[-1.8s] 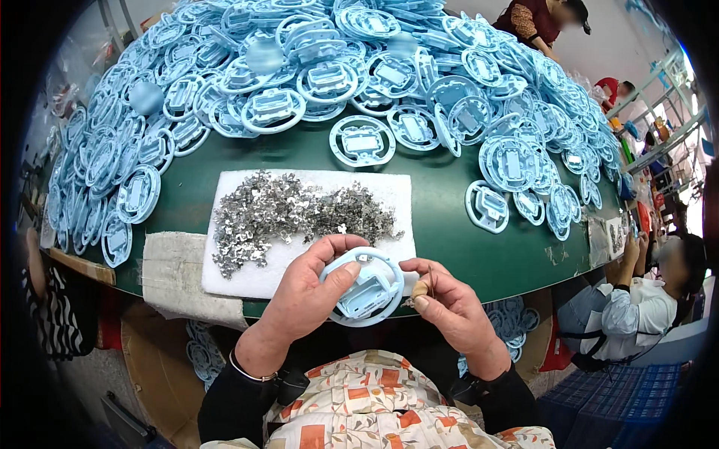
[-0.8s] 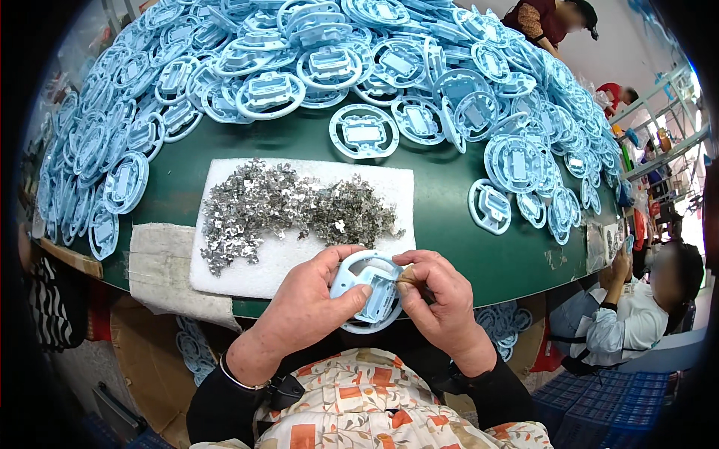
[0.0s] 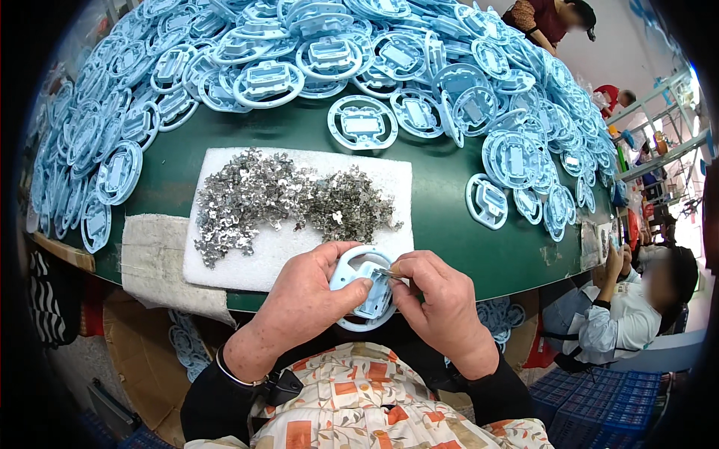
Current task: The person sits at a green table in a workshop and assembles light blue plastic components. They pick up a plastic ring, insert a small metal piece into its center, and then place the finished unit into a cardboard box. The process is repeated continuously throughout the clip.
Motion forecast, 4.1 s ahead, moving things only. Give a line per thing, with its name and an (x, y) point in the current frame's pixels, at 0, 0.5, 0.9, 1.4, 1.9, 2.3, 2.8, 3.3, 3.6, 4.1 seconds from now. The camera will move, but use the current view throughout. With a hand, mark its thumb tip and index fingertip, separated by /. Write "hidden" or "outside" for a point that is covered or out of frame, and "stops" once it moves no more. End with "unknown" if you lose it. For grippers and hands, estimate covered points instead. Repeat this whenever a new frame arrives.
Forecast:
light blue plastic ring: (365, 290) (368, 292) (373, 305) (329, 295) (350, 301) (339, 296) (358, 310) (358, 311) (340, 305) (311, 301)
thin metal pick tool: (389, 273) (425, 266) (423, 271) (436, 262) (448, 253) (414, 225) (403, 268) (410, 250) (420, 246) (413, 227)
small metal contact clip: hidden hidden hidden hidden hidden (400, 223) (382, 265) (383, 274) (399, 261) (393, 240)
left hand: (365, 283)/(360, 252) (360, 287)/(365, 248) (362, 289)/(376, 255) (317, 263)/(362, 274) (332, 284)/(340, 245) (316, 267)/(335, 248) (371, 276)/(369, 271) (367, 275)/(369, 269) (333, 278)/(343, 259) (297, 272)/(313, 263)
right hand: (397, 284)/(402, 273) (400, 275)/(391, 276) (394, 282)/(388, 283) (358, 283)/(367, 255) (419, 259)/(419, 252) (410, 233)/(411, 221) (392, 270)/(401, 259) (394, 279)/(395, 274) (410, 264)/(411, 264) (399, 244)/(406, 235)

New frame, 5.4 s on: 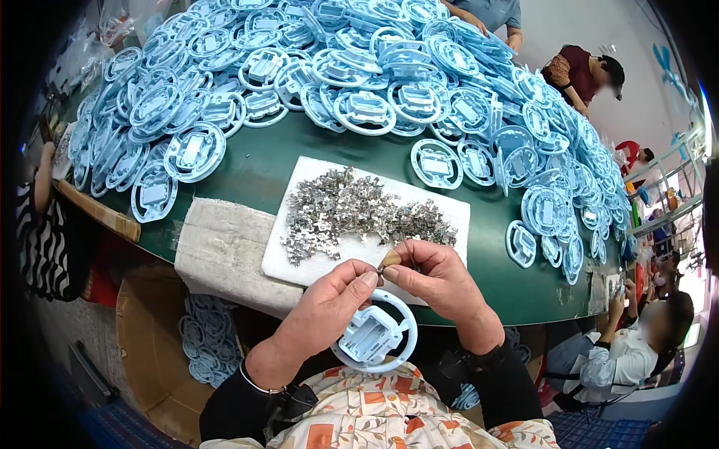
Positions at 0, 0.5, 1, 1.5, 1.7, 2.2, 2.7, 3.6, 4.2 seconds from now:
light blue plastic ring: (374, 332) (341, 314) (375, 338) (410, 311) stops
thin metal pick tool: (409, 254) (377, 250) (426, 266) (441, 284) (447, 291) (431, 297) hidden hidden hidden
small metal contact clip: (380, 271) (387, 277) (394, 283) (439, 295) (429, 299) hidden hidden hidden hidden
left hand: (369, 277)/(382, 281) (336, 260)/(341, 271) (386, 289)/(385, 298) (407, 280)/(411, 276) (406, 280)/(406, 276) (402, 278)/(403, 275) stops
right hand: (388, 271)/(381, 268) (369, 260)/(365, 248) (403, 284)/(399, 284) (445, 297)/(447, 295) (434, 302)/(439, 299) (424, 302)/(431, 297) (438, 312)/(436, 286) (444, 323)/(433, 297) (448, 322)/(441, 307)

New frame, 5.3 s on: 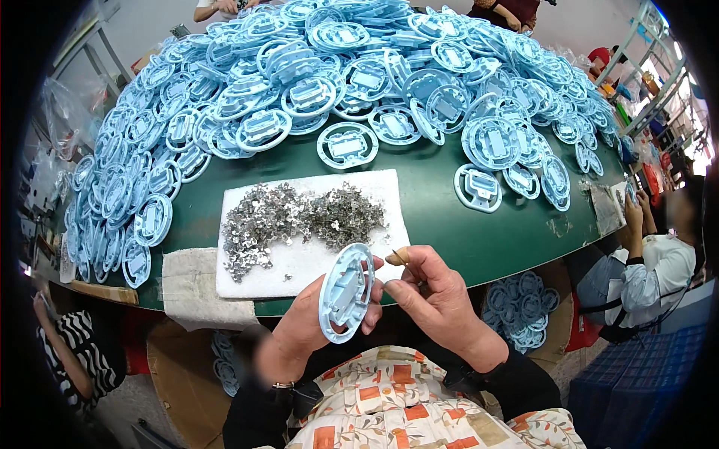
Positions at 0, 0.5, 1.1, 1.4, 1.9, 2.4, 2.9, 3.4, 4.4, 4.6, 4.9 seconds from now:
light blue plastic ring: (346, 293) (336, 304) (231, 346) (192, 381) hidden hidden hidden hidden hidden hidden hidden
light blue plastic ring: (347, 145) (347, 145) (347, 145) (347, 145) (347, 145) (354, 138) (368, 204) (371, 323) (325, 349) stops
thin metal pick tool: (401, 260) (406, 252) (451, 211) (439, 218) (426, 235) (437, 231) (449, 228) (418, 282) (293, 239) (284, 240) (305, 234)
left hand: (348, 279)/(380, 263) (329, 288)/(386, 279) (209, 328)/(262, 319) (181, 365)/(196, 358) (183, 305)/(185, 302) (353, 154)/(347, 142) (351, 210)/(367, 179) (356, 320)/(370, 304) (314, 325)/(327, 333) (314, 324)/(327, 333) (312, 316)/(326, 324)
right hand: (392, 284)/(391, 260) (383, 278)/(379, 262) (437, 225)/(428, 229) (429, 229)/(422, 232) (420, 240)/(416, 240) (422, 241)/(417, 242) (434, 232)/(421, 233) (404, 295)/(401, 302) (300, 244)/(301, 235) (296, 245)/(299, 238) (305, 244)/(305, 237)

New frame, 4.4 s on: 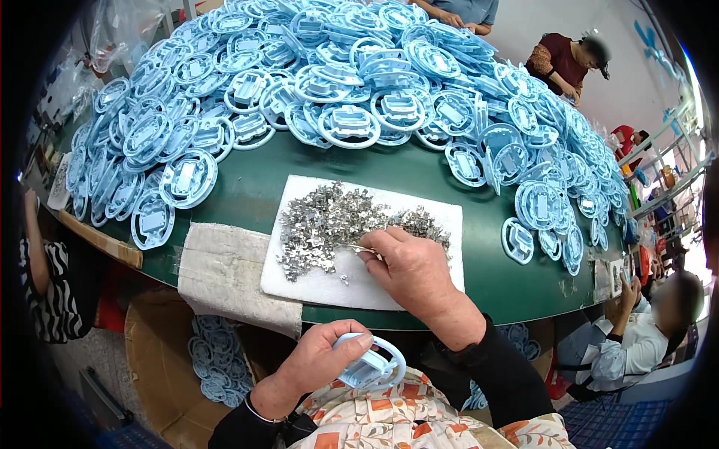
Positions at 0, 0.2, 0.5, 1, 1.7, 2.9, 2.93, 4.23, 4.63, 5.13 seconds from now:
light blue plastic ring: (370, 364) (369, 365) (371, 363) (378, 363) (375, 350) (373, 312) (366, 306) (404, 288) (427, 276) (426, 311)
thin metal pick tool: (362, 249) (349, 247) (376, 247) (362, 246) (399, 295) (453, 284) (449, 287) (480, 287) (476, 294) (464, 291)
small metal contact clip: hidden hidden (364, 254) (359, 251) (383, 295) hidden hidden (454, 300) (452, 313) (465, 311)
left hand: (365, 340)/(371, 348) (367, 338)/(371, 348) (368, 331)/(374, 339) (372, 320)/(386, 330) (375, 291)/(386, 306) (352, 258)/(368, 273) (338, 253)/(357, 269) (370, 269)/(380, 257) (397, 283)/(393, 264) (432, 317)/(422, 289)
right hand: (368, 256)/(372, 248) (361, 255)/(365, 249) (375, 257)/(375, 250) (370, 256)/(363, 241) (391, 302)/(387, 274) (444, 296)/(441, 290) (443, 298)/(440, 291) (461, 305)/(456, 300) (461, 312)/(453, 312) (471, 312)/(467, 310)

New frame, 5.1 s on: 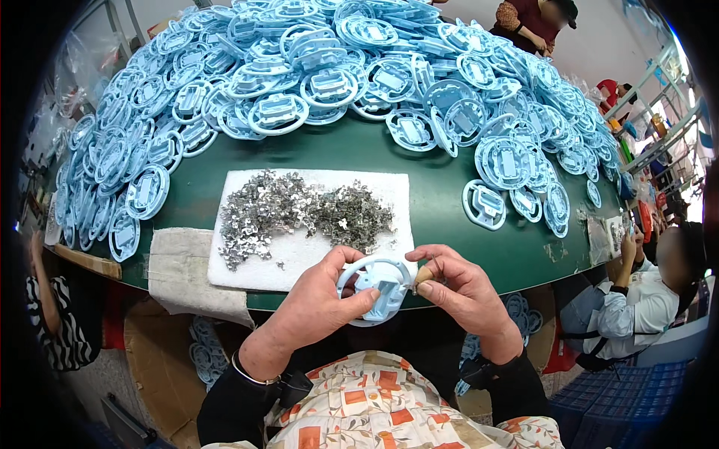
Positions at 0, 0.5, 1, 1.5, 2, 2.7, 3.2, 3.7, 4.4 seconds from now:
light blue plastic ring: (374, 291) (370, 291) (370, 291) (370, 291) (370, 291) (372, 291) (371, 291) (386, 303) (347, 296)
thin metal pick tool: (411, 266) (401, 265) (396, 263) (383, 293) hidden hidden hidden (417, 263) hidden
small metal contact clip: (413, 288) (388, 274) hidden hidden hidden hidden hidden hidden hidden
right hand: (420, 289)/(417, 286) (395, 278)/(399, 269) (398, 278)/(397, 262) (402, 292)/(387, 270) (419, 291)/(396, 269) (417, 289)/(398, 271) (423, 290)/(402, 273) (410, 278)/(404, 271) (389, 305)/(377, 279)

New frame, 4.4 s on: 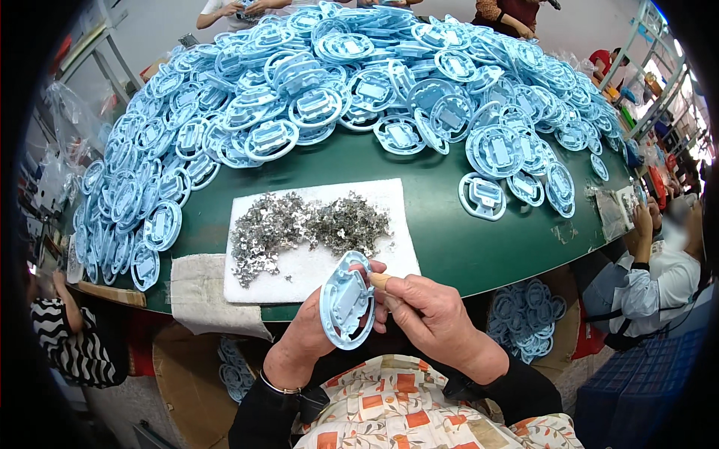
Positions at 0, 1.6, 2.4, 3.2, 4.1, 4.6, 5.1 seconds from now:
light blue plastic ring: (347, 300) (348, 321) (377, 310) (389, 300) (390, 299) (400, 306) (351, 291)
thin metal pick tool: hidden (415, 253) (407, 267) (419, 286) (416, 277) (444, 269) (433, 278)
small metal contact clip: hidden (393, 248) (391, 267) (413, 286) hidden hidden hidden
left hand: (355, 304)/(373, 262) (341, 304)/(354, 298) (381, 277)/(385, 275) (379, 271)/(388, 262) (383, 268)/(387, 260) (390, 292)/(400, 263) (349, 271)/(388, 267)
right hand: (388, 305)/(375, 282) (406, 267)/(402, 258) (398, 271)/(400, 264) (421, 288)/(425, 282) (412, 280)/(414, 268) (418, 280)/(411, 281) (399, 283)/(398, 263)

